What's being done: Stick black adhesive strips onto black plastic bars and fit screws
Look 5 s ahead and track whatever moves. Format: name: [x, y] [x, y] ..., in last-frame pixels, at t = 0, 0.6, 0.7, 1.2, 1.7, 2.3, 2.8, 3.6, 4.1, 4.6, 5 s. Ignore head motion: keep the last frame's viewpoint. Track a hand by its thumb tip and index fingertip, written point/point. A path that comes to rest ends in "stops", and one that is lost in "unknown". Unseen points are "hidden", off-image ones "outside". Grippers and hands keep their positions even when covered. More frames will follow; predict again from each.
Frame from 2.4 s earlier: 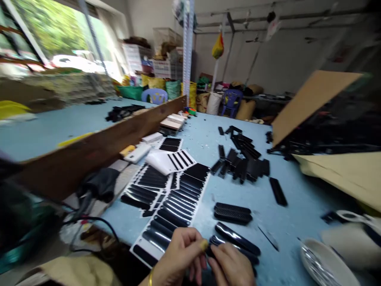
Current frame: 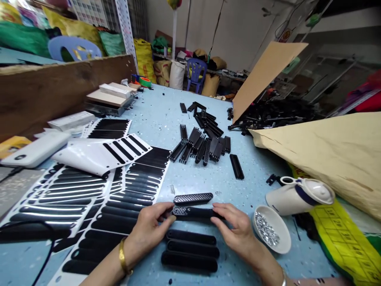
black adhesive strip: [202, 212] [191, 212] [191, 213] [190, 213] [190, 213] [190, 212] [191, 211] [196, 210] [194, 211] [192, 212] [185, 215]
black plastic bar: [194, 214] [191, 216] [191, 216] [190, 216] [190, 217] [191, 216] [191, 214] [196, 215] [194, 215] [192, 216] [185, 218]
right hand: [215, 216]/[211, 211] [205, 216]/[200, 212] [205, 216]/[200, 211] [203, 215]/[198, 212] [203, 217]/[199, 213] [202, 215]/[198, 214] [203, 215]/[199, 209] [219, 211]/[215, 207] [208, 215]/[211, 212] [207, 209]/[212, 216] [193, 215]/[192, 214]

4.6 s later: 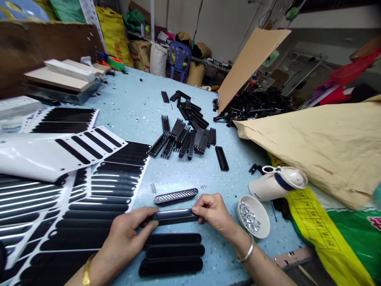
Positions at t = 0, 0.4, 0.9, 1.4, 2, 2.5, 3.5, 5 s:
black adhesive strip: [175, 214] [169, 217] [170, 216] [164, 218] [162, 218] [166, 216] [176, 218] [179, 221]
black plastic bar: [175, 218] [168, 221] [168, 221] [162, 224] [160, 224] [164, 223] [177, 224] [181, 225]
left hand: [156, 219]/[162, 213] [155, 222]/[162, 216] [156, 223]/[162, 217] [156, 225]/[164, 219] [153, 226]/[161, 221] [155, 226]/[161, 221] [163, 211]/[158, 220] [158, 225]/[160, 221]
right hand: [192, 208]/[197, 214] [177, 217]/[176, 216] [175, 208]/[174, 217] [165, 211]/[170, 222] [161, 212]/[166, 223] [159, 220]/[161, 221] [198, 220]/[192, 224] [209, 218]/[199, 217]

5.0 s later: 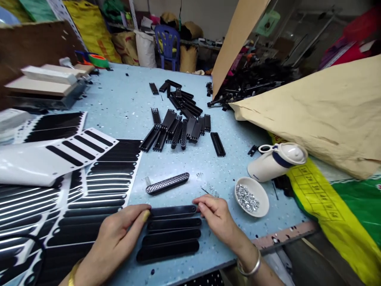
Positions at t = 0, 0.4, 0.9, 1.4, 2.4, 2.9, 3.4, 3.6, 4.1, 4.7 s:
black adhesive strip: [173, 210] [172, 222] stops
black plastic bar: [173, 213] [169, 225] stops
black adhesive strip: hidden hidden outside outside outside [153, 218] [148, 251] [161, 228] [197, 171] [170, 185]
sheet of black adhesive strips: [95, 208] [95, 208] [94, 229] [86, 273] [90, 254] [91, 237] [92, 217] stops
left hand: [148, 215]/[152, 212] [122, 242]/[126, 222] outside outside outside outside [136, 258]/[135, 269] [138, 229]/[137, 240] [139, 203]/[142, 198] [141, 208]/[141, 203]
right hand: [201, 204]/[192, 204] [214, 211]/[206, 208] outside outside outside [130, 221]/[132, 214] [140, 268]/[136, 256] [171, 235]/[164, 226] [200, 179]/[200, 176] [175, 187]/[172, 183]

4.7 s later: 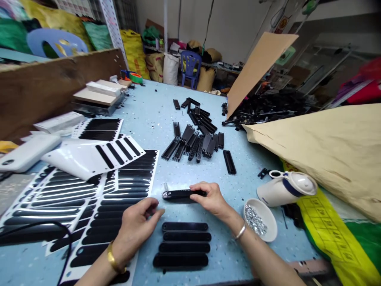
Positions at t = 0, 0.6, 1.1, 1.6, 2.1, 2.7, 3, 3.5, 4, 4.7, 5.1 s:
black adhesive strip: [186, 193] [187, 201] [182, 201] [182, 202] [180, 203] [184, 202] [182, 202] [185, 201] [189, 202] [196, 203] [198, 202]
black plastic bar: [182, 197] [185, 204] [182, 204] [182, 205] [180, 205] [184, 205] [182, 204] [185, 204] [189, 204] [196, 205] [198, 204]
thin black pick tool: hidden hidden hidden hidden hidden hidden hidden hidden hidden [217, 199] [207, 213]
left hand: [162, 209]/[162, 205] [165, 205]/[169, 202] [160, 204]/[166, 189] [161, 204]/[167, 189] [161, 207]/[170, 196] [154, 216]/[170, 199] [155, 214]/[171, 199] [156, 212]/[171, 198] [169, 207]/[180, 196] [192, 204]/[202, 202] [199, 209]/[202, 217]
right hand: [191, 195]/[189, 191] [196, 204]/[194, 200] [191, 204]/[189, 200] [190, 205]/[188, 202] [190, 205]/[187, 203] [191, 206]/[190, 200] [192, 205]/[191, 199] [202, 199]/[199, 191] [205, 207]/[203, 198] [227, 209]/[222, 212] [214, 219]/[210, 218]

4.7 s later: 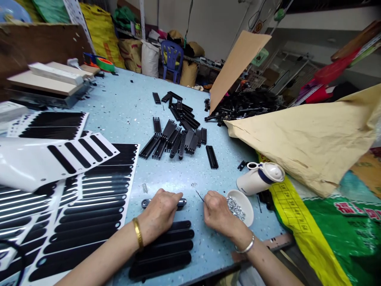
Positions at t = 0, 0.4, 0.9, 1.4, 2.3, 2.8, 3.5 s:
black adhesive strip: [179, 203] [180, 202] [181, 201] [181, 201] [179, 202] [165, 202] [166, 202]
black plastic bar: [179, 205] [180, 204] [181, 203] [181, 203] [179, 206] [164, 205] [166, 205]
thin black pick tool: [200, 196] [189, 212] [190, 204] [188, 201] hidden hidden hidden
left hand: [174, 205]/[184, 201] [181, 210]/[183, 218] [176, 202]/[186, 199] [177, 204]/[185, 201] [174, 204]/[182, 201] [144, 208]/[155, 205] [144, 209]/[156, 205]
right hand: [210, 205]/[205, 208] [196, 217]/[192, 217] [196, 202]/[192, 208] [192, 201]/[192, 207] [185, 201]/[184, 206] [181, 198]/[182, 203] [184, 199]/[186, 203]

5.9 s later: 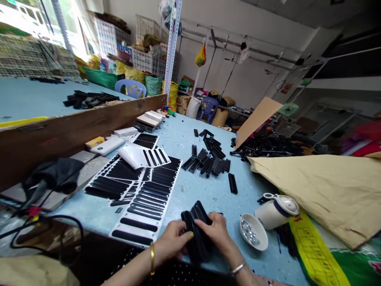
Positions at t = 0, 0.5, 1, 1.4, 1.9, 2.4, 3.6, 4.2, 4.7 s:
black plastic bar: [199, 222] [194, 230] hidden hidden hidden hidden hidden hidden hidden
bunch of covered black bars: [194, 237] [190, 239] outside hidden hidden hidden hidden hidden hidden
black plastic bar: [233, 183] [233, 183] [233, 183] [233, 183] [233, 183] [232, 181] [203, 197] stops
black plastic bar: hidden hidden hidden hidden hidden hidden [214, 211] [208, 215] [201, 209]
left hand: [198, 234]/[191, 237] [191, 239]/[184, 228] outside outside unknown
right hand: [196, 220]/[205, 229] [195, 228]/[197, 223] outside outside unknown

